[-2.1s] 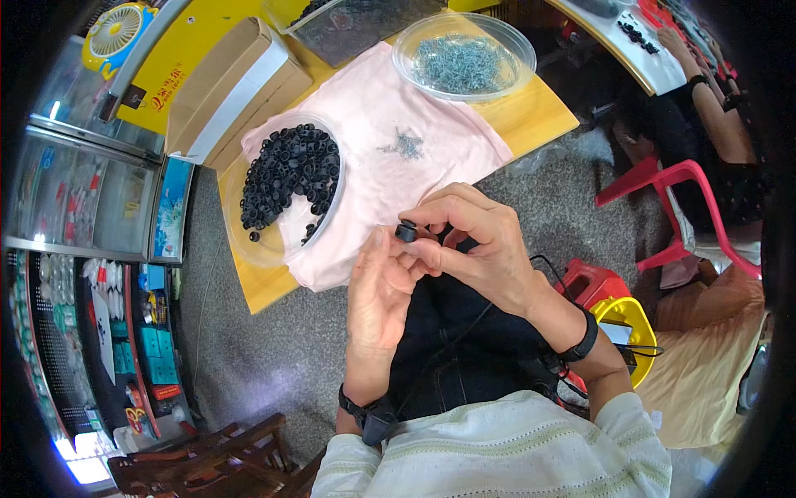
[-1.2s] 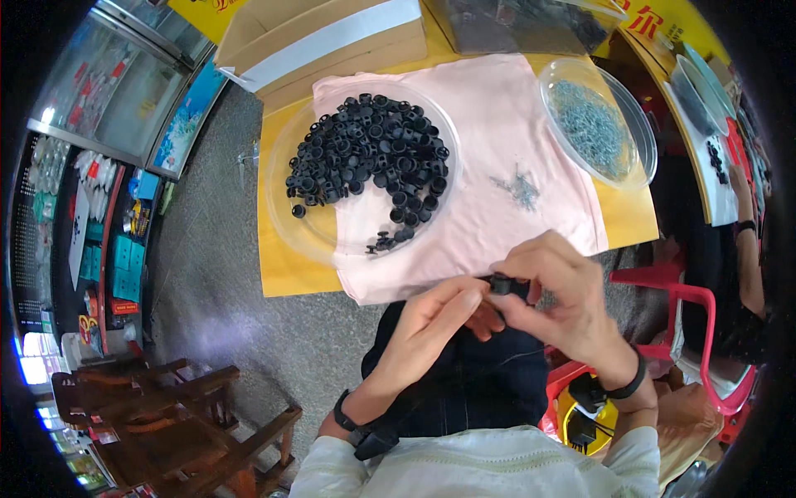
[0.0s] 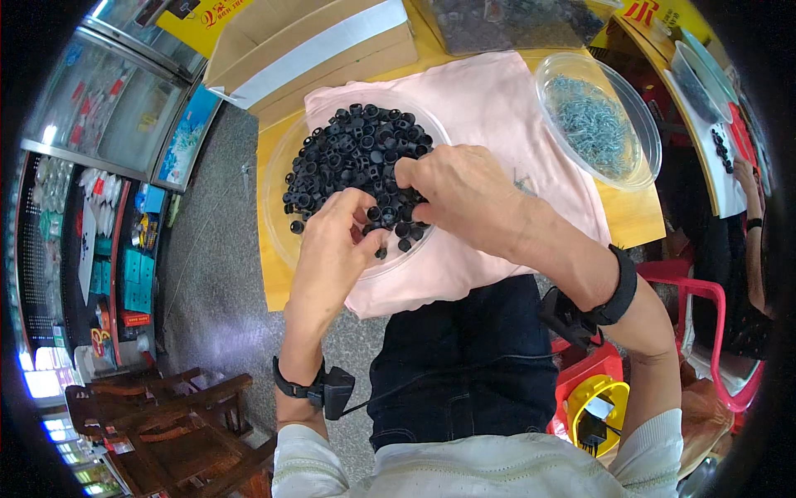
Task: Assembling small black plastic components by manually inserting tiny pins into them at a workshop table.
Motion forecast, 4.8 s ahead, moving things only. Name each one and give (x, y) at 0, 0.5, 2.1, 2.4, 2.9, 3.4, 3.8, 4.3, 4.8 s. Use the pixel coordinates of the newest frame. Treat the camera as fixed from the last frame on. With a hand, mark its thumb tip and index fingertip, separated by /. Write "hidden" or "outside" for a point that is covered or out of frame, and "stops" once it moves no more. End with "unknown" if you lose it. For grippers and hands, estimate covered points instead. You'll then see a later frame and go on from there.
small black plastic insert: hidden hidden (519, 256) (514, 270) (521, 276) (549, 237) (545, 234) (544, 236) (550, 233)
tiny metal pin: hidden hidden hidden hidden hidden hidden hidden (499, 199) (518, 259)
left hand: (378, 232)/(365, 208) (381, 234)/(374, 212) (508, 261)/(513, 247) (493, 263)/(507, 257) (499, 266)/(512, 269) (496, 212)/(494, 198) (475, 188)/(477, 184) (484, 208)/(487, 199) (508, 267)/(511, 253)
right hand: (424, 203)/(415, 181) (424, 212)/(409, 190) (537, 261)/(536, 242) (525, 281)/(522, 255) (531, 289)/(529, 267) (555, 249)/(559, 237) (554, 246)/(560, 244) (555, 247)/(558, 243) (558, 244)/(560, 227)

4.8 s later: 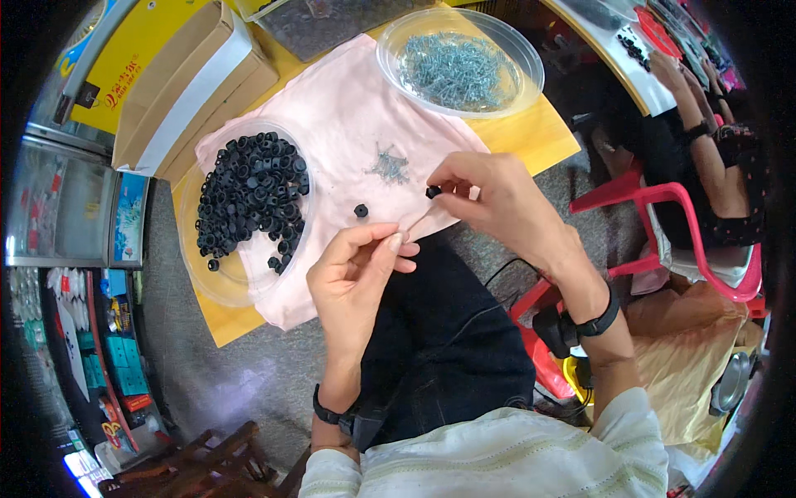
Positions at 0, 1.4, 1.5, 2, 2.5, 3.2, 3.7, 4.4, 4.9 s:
small black plastic insert: (433, 192) (435, 230) (435, 223) (440, 182) (429, 210) (436, 246) (425, 247) stops
round black plastic cap: hidden hidden hidden hidden (324, 239) (411, 254) (398, 255) (403, 250) (406, 251)
tiny metal pin: (403, 229) (431, 235) (426, 231) hidden hidden (426, 250) (415, 252) hidden hidden
left hand: (395, 240)/(394, 226) (419, 248)/(418, 232) (423, 251)/(413, 220) (275, 235)/(263, 222) (323, 256)/(316, 229) (413, 275)/(399, 241) (398, 272)/(387, 244) (401, 266)/(390, 238) (401, 266)/(396, 240)
right hand: (446, 200)/(441, 182) (446, 238)/(435, 231) (443, 225)/(435, 217) (447, 184)/(442, 178) (439, 220)/(433, 204) (447, 252)/(436, 234) (437, 257)/(429, 244) (431, 266)/(437, 244) (431, 265)/(435, 242)

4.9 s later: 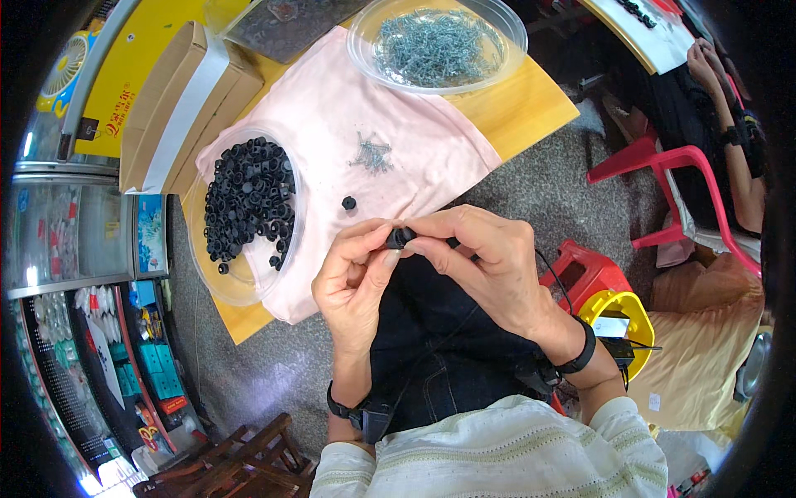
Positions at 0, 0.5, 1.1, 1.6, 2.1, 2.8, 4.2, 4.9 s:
small black plastic insert: (350, 203) (350, 203) (350, 203) (350, 203) (350, 203) (350, 203) hidden (401, 210)
round black plastic cap: (396, 239) (391, 238) (400, 236) (404, 236) (407, 235) (412, 231) hidden hidden
left hand: (393, 255)/(384, 229) (390, 251)/(378, 230) (397, 251)/(386, 231) (399, 250)/(393, 234) (408, 251)/(402, 233) (413, 246)/(403, 233) (373, 218)/(365, 199) (391, 229)/(377, 203)
right hand: (419, 253)/(421, 228) (427, 240)/(426, 218) (424, 248)/(424, 223) (433, 250)/(427, 225) (434, 242)/(428, 220) (433, 243)/(427, 215) outside (409, 199)/(399, 207)

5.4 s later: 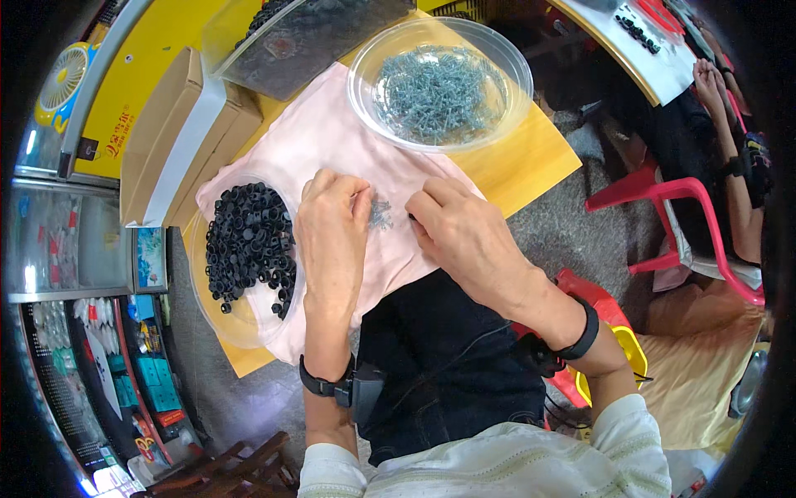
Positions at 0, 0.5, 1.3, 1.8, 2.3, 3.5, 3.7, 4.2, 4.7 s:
small black plastic insert: (412, 215) (414, 211) (388, 247) (392, 253) (392, 257) (408, 240) (397, 281) (422, 278) (415, 270)
round black plastic cap: hidden hidden hidden hidden hidden (277, 297) (327, 313) (406, 293) (385, 285)
tiny metal pin: hidden (354, 195) (372, 260) (379, 271) hidden hidden (381, 294) (412, 289) (403, 280)
left hand: (364, 190)/(359, 186) (348, 200)/(345, 200) (367, 274)/(347, 259) (370, 284)/(365, 276) (369, 284)/(364, 276) (281, 308)/(271, 306) (331, 328)/(322, 314) (403, 305)/(382, 275) (385, 299)/(371, 278)
right hand: (429, 226)/(428, 217) (427, 223)/(425, 211) (404, 251)/(384, 244) (402, 261)/(388, 251) (396, 269)/(386, 260) (414, 248)/(405, 237) (401, 292)/(388, 276) (433, 290)/(418, 275) (426, 274)/(409, 267)

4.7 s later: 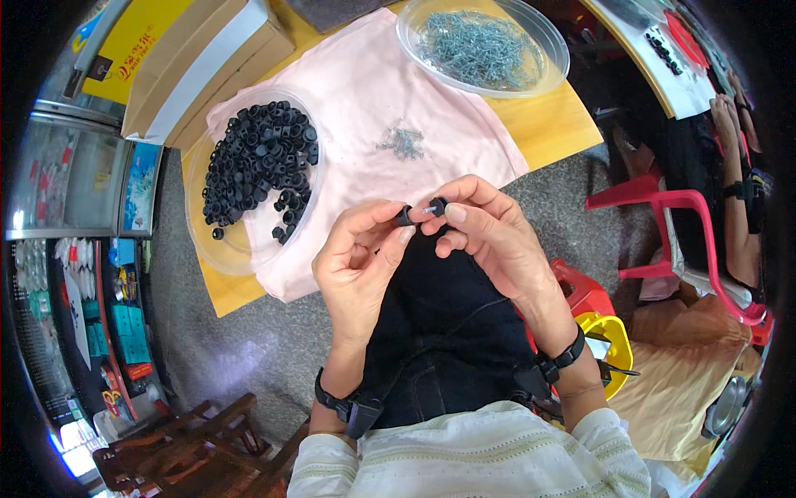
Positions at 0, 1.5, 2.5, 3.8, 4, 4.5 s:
small black plastic insert: (438, 207) (409, 211) (421, 206) (430, 207) (431, 192) hidden
round black plastic cap: (405, 217) (396, 212) (415, 210) (427, 209) (427, 195) hidden
left hand: (402, 233)/(392, 207) (388, 229)/(381, 203) (410, 226)/(406, 203) (423, 224)/(413, 211) (420, 217)/(406, 192) (247, 233)/(248, 222)
right hand: (454, 207)/(435, 199) (419, 226)/(424, 206) (432, 220)/(430, 203) (439, 225)/(439, 197) (435, 210)/(436, 178) outside

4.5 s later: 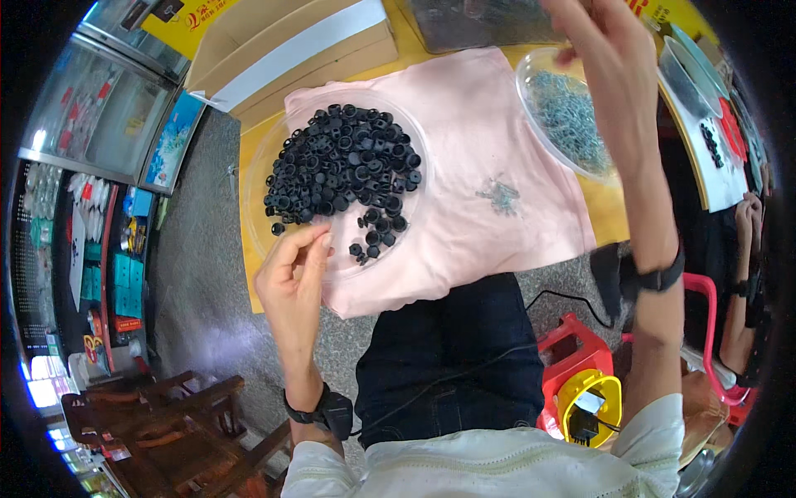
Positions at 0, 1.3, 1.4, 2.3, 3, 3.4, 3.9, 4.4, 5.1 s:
small black plastic insert: hidden (490, 288) (498, 291) (524, 226) (523, 244) (516, 254) (519, 265) (509, 260) (511, 264)
tiny metal pin: hidden hidden hidden (474, 193) (515, 251) (514, 262) (517, 261) (506, 265) (505, 268)
left hand: (320, 239)/(321, 227) (483, 296)/(477, 247) (490, 296)/(486, 250) (467, 196)/(463, 187) (503, 257)/(501, 252) (498, 271)/(501, 269) (504, 261)/(508, 253) (496, 274)/(495, 258) (490, 275)/(495, 265)
right hand: outside (507, 294)/(497, 276) (514, 299)/(503, 280) (530, 236)/(539, 231) (542, 248)/(519, 235) (532, 258)/(516, 247) (536, 267)/(516, 261) (528, 262)/(510, 261) (530, 265)/(510, 264)

